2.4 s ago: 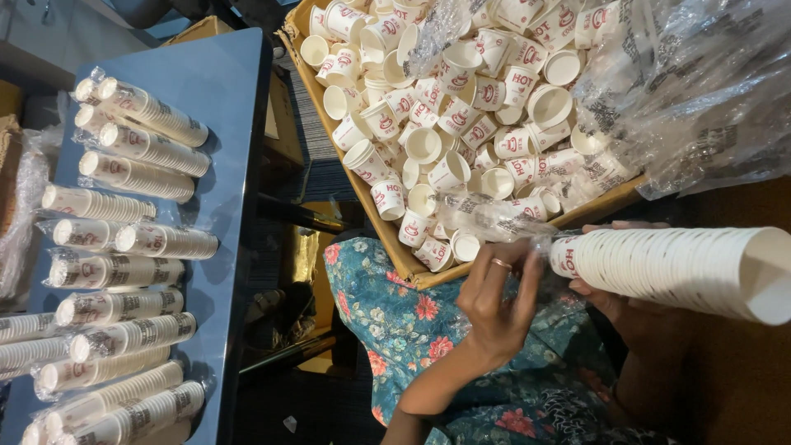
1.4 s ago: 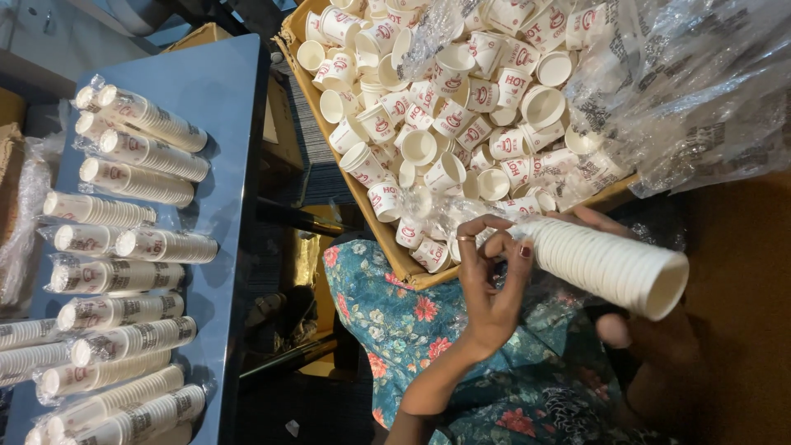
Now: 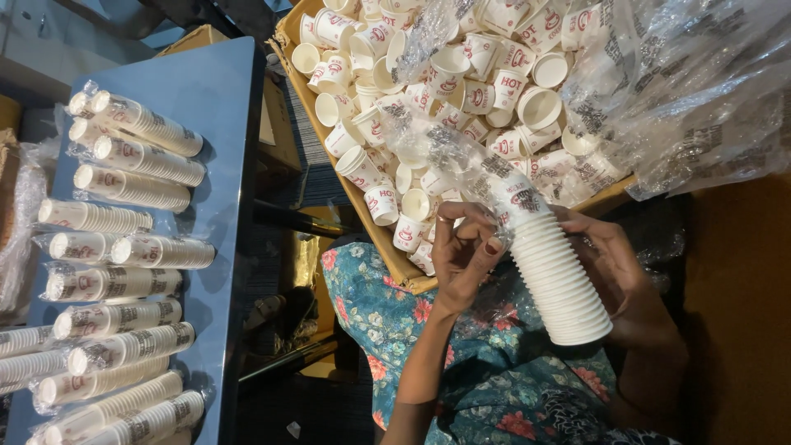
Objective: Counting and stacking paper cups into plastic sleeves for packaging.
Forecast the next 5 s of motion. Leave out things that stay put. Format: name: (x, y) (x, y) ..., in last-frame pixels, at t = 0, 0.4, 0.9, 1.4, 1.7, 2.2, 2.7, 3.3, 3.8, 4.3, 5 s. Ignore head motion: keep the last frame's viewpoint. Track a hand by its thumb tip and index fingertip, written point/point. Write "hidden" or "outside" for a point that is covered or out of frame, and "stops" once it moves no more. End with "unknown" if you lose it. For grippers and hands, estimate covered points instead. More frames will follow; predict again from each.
tall stack of paper cups: (550, 260) (545, 258) (560, 226) (485, 255) (535, 215) (514, 231) (516, 214) (467, 252) (230, 243) (148, 212) (144, 219)
printed clear plastic sleeve: (463, 161) (466, 162) (534, 144) (495, 260) (539, 224) (514, 231) (516, 214) (466, 247) (230, 243) (148, 212) (144, 219)
empty clear plastic sleeve: hidden hidden hidden hidden hidden hidden hidden (607, 279) (582, 273) (572, 271) (522, 294)
left hand: (497, 243)/(482, 218) (496, 239)/(482, 216) (529, 261)/(517, 251) (565, 345)/(572, 330) (564, 355)/(565, 322) (538, 284)/(525, 214) (524, 274)/(529, 222) (499, 308)/(436, 221) (271, 238)/(235, 247) (212, 217)/(203, 228) (276, 215)/(291, 221)
right hand: (560, 284)/(567, 224) (545, 296)/(558, 217) (570, 250)/(603, 232) (531, 264)/(585, 208) (535, 275)/(587, 216) (573, 281)/(582, 248) (545, 266)/(562, 242) (539, 297)/(553, 283) unknown

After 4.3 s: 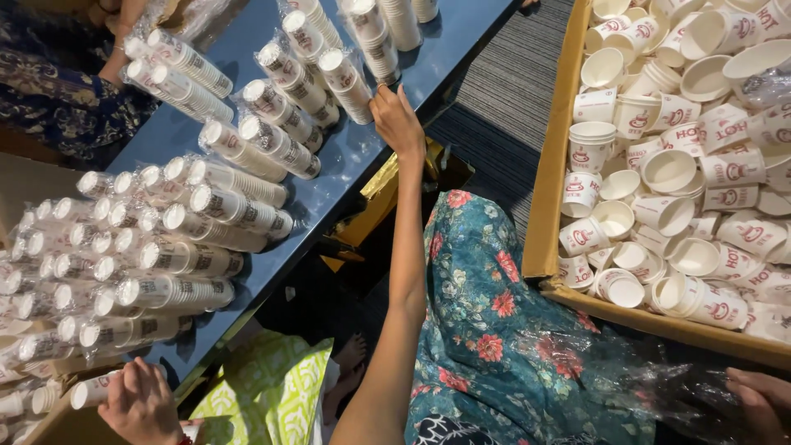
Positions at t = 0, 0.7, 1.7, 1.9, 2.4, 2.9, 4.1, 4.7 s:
empty clear plastic sleeve: (643, 377) (644, 372) (671, 384) stops
short stack of paper cups: hidden hidden hidden (790, 252) (654, 242) (666, 248) (670, 264) (667, 259)
white paper cup with red print: hidden hidden hidden hidden (721, 287) (749, 280) hidden hidden
left hand: (402, 86)/(387, 88) (487, 130)/(489, 145) (677, 256)/(673, 248) (691, 262)/(686, 223) (684, 248)/(677, 207) (686, 263)/(678, 220) (699, 281)/(710, 246) (698, 275)/(704, 242)
right hand: (749, 390)/(741, 385) (754, 393)/(757, 376) (697, 302)/(714, 282) outside (696, 280)/(760, 279) (734, 291)/(785, 268) outside (786, 284)/outside

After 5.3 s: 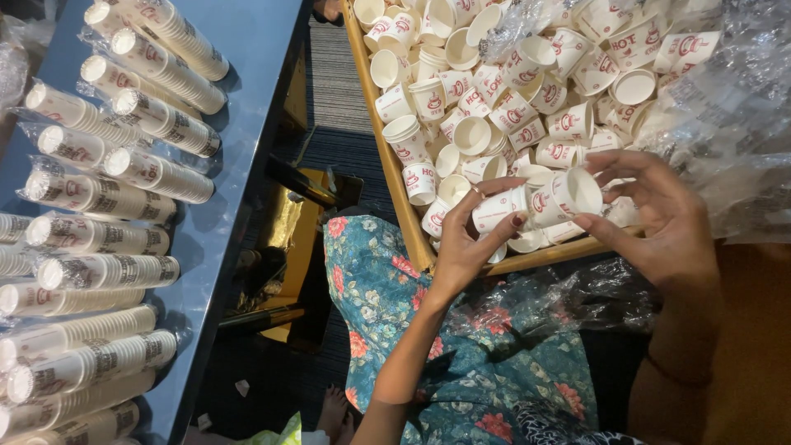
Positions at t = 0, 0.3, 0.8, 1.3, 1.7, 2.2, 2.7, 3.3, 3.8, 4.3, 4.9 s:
short stack of paper cups: (501, 211) (502, 217) (484, 207) (479, 204) (484, 205) (467, 204) (483, 205) (468, 197) (488, 207) stops
left hand: (519, 216)/(516, 183) (525, 225)/(525, 192) (511, 213)/(504, 181) (497, 203)/(488, 175) (507, 212)/(498, 172) (478, 198)/(464, 168) (501, 212)/(495, 177) (467, 195)/(459, 171) (503, 212)/(494, 181) (516, 218)/(507, 182) (507, 213)/(497, 180)
right hand: (583, 221)/(596, 165) (580, 214)/(596, 164) (538, 215)/(542, 191) (567, 177)/(573, 160) (532, 214)/(521, 197) (508, 200)/(511, 187) (526, 214)/(525, 184) (503, 212)/(494, 200) (585, 191)/(591, 171) (542, 224)/(555, 199) (594, 178)/(593, 164)

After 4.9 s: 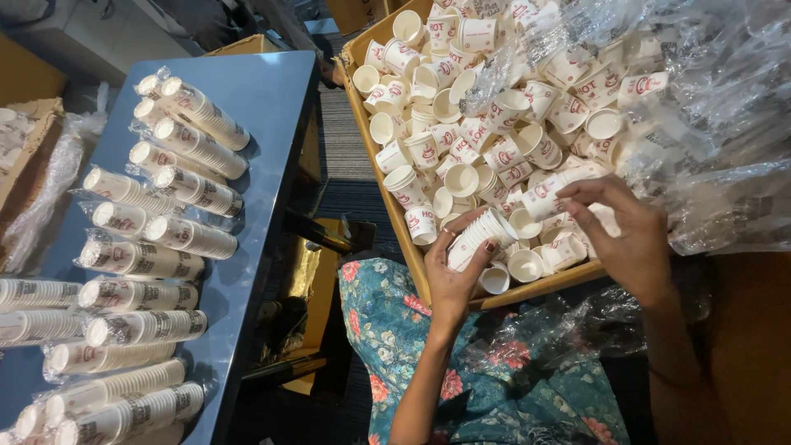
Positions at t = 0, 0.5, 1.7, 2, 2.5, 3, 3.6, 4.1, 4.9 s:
left hand: (494, 244)/(482, 215) (495, 248)/(483, 217) (497, 245)/(479, 206) (496, 245)/(478, 204) (498, 244)/(478, 205) (496, 238)/(479, 201) (501, 242)/(478, 197) (502, 245)/(488, 206) (491, 244)/(476, 208)
right hand: (570, 207)/(566, 194) (535, 206)/(531, 183) (508, 187)/(503, 147) (507, 212)/(491, 170) (520, 215)/(510, 183) (536, 172)/(537, 178) (521, 202)/(507, 184) (549, 199)/(544, 199) (538, 237)/(527, 231)

